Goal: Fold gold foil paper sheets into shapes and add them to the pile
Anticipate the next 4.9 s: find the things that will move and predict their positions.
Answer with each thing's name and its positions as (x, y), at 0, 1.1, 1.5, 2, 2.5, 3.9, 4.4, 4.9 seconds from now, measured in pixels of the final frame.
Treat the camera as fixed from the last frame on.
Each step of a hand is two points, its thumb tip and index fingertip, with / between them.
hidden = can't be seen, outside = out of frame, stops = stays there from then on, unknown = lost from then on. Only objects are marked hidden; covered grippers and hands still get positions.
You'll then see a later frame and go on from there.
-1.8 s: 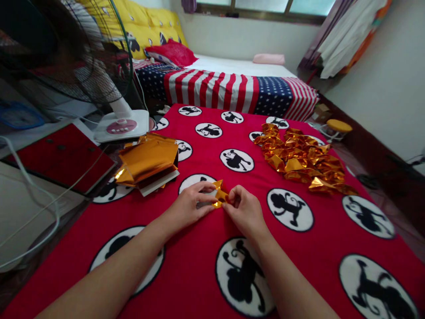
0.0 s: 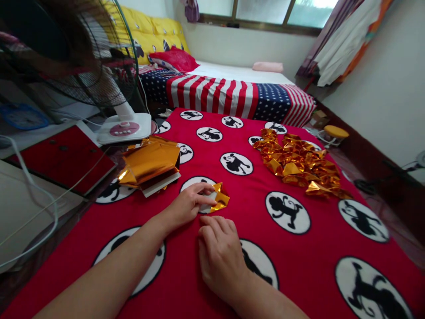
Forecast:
left hand: (202, 201)/(220, 205) (201, 200)/(218, 201) (205, 192)/(216, 187) (204, 198)/(211, 194) (211, 202)/(210, 207) (212, 211)/(216, 213) (213, 207)/(216, 211) (209, 208)/(210, 213)
right hand: (207, 236)/(201, 235) (219, 222)/(215, 218) (222, 222)/(216, 215) (228, 216)/(225, 201) (231, 212)/(224, 203) (224, 213)/(221, 213) (222, 211)/(220, 212) (220, 210)/(221, 213)

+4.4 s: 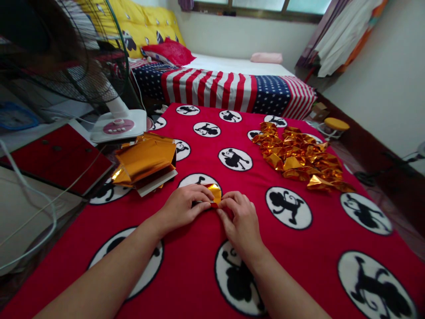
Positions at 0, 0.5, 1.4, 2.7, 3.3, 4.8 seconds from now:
left hand: (211, 204)/(214, 209) (207, 205)/(208, 210) (209, 202)/(207, 210) (209, 203)/(208, 203) (211, 203)/(217, 202) (213, 201)/(216, 200)
right hand: (220, 208)/(219, 209) (218, 207)/(220, 210) (218, 206)/(220, 210) (218, 206)/(218, 202) (229, 210)/(217, 202) (221, 203)/(217, 201)

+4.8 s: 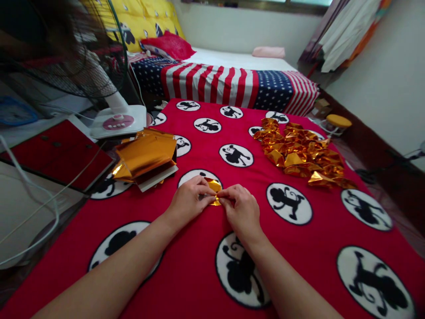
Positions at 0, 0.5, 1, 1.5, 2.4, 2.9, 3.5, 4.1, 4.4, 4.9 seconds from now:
left hand: (214, 197)/(217, 196) (214, 197)/(217, 196) (214, 201)/(218, 197) (196, 182)/(206, 181) (202, 191)/(205, 189) (201, 198)/(208, 197) (200, 203)/(209, 201) (197, 202)/(211, 199) (199, 202)/(211, 200) (200, 205)/(209, 203)

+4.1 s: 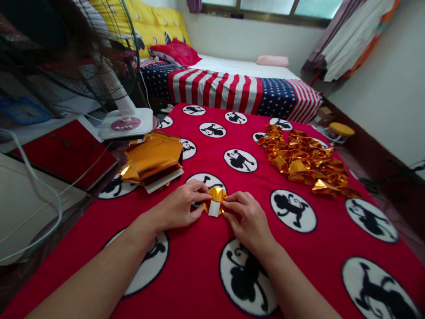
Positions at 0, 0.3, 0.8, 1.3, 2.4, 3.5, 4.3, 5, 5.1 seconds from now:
left hand: (202, 205)/(216, 203) (204, 206)/(216, 204) (205, 209)/(213, 207) (206, 207)/(214, 208) (209, 193)/(209, 197) (211, 192)/(207, 195) (211, 196)/(209, 192) (217, 200)/(217, 195) (217, 198)/(216, 196)
right hand: (225, 211)/(220, 207) (225, 211)/(220, 207) (225, 211)/(220, 208) (224, 211)/(222, 208) (226, 197)/(226, 198) (230, 197)/(230, 201) (231, 200)/(230, 202) (219, 199)/(220, 201) (218, 200)/(222, 198)

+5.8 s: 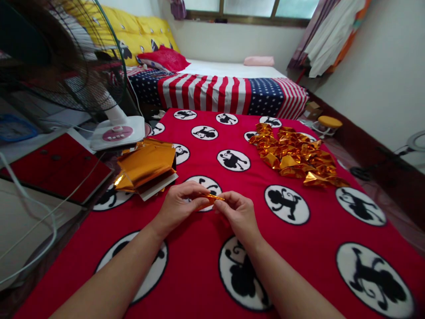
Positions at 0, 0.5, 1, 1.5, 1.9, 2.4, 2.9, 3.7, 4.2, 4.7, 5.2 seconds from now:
small folded gold foil paper: (214, 199) (213, 213) (215, 219) (212, 218) (208, 216) (207, 216) (205, 210) (214, 196) (211, 202) (215, 203) (214, 199)
left hand: (209, 200)/(210, 195) (213, 212)/(211, 203) (215, 215)/(214, 207) (213, 215)/(215, 209) (210, 213)/(210, 211) (209, 213)/(207, 212) (211, 206)/(206, 205) (211, 196)/(208, 205) (210, 196)/(210, 206) (213, 195)/(215, 202) (219, 205)/(212, 220)
right hand: (215, 200)/(216, 202) (218, 208)/(216, 215) (218, 213)/(216, 218) (214, 213)/(215, 217) (211, 209)/(213, 215) (212, 213)/(211, 217) (209, 211)/(209, 213) (226, 196)/(225, 208) (221, 203)/(224, 217) (221, 200)/(220, 211) (224, 197)/(225, 209)

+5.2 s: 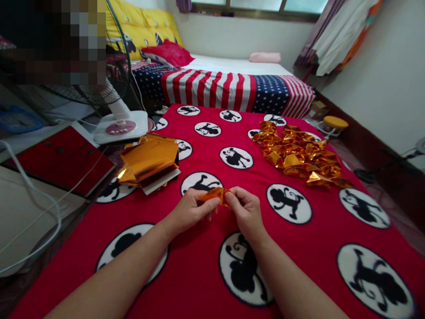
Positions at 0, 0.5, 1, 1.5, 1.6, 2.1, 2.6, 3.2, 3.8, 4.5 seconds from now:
small folded gold foil paper: (216, 195) (217, 194) (219, 187) (226, 194) (225, 192) (219, 190) (212, 190) (218, 187) (223, 189) (222, 189)
left hand: (221, 201)/(213, 216) (215, 197)/(212, 213) (214, 190)/(212, 207) (220, 194)/(214, 214) (220, 193)/(213, 213) (212, 188)/(205, 210) (232, 205)/(224, 202) (203, 182)/(199, 202) (213, 192)/(217, 176) (222, 195)/(219, 190)
right hand: (227, 194)/(227, 205) (226, 192)/(226, 204) (226, 192)/(224, 194) (221, 196)/(220, 214) (225, 193)/(222, 214) (233, 188)/(235, 207) (231, 189)/(234, 207) (233, 189)/(236, 207) (237, 186)/(241, 203) (223, 192)/(225, 198)

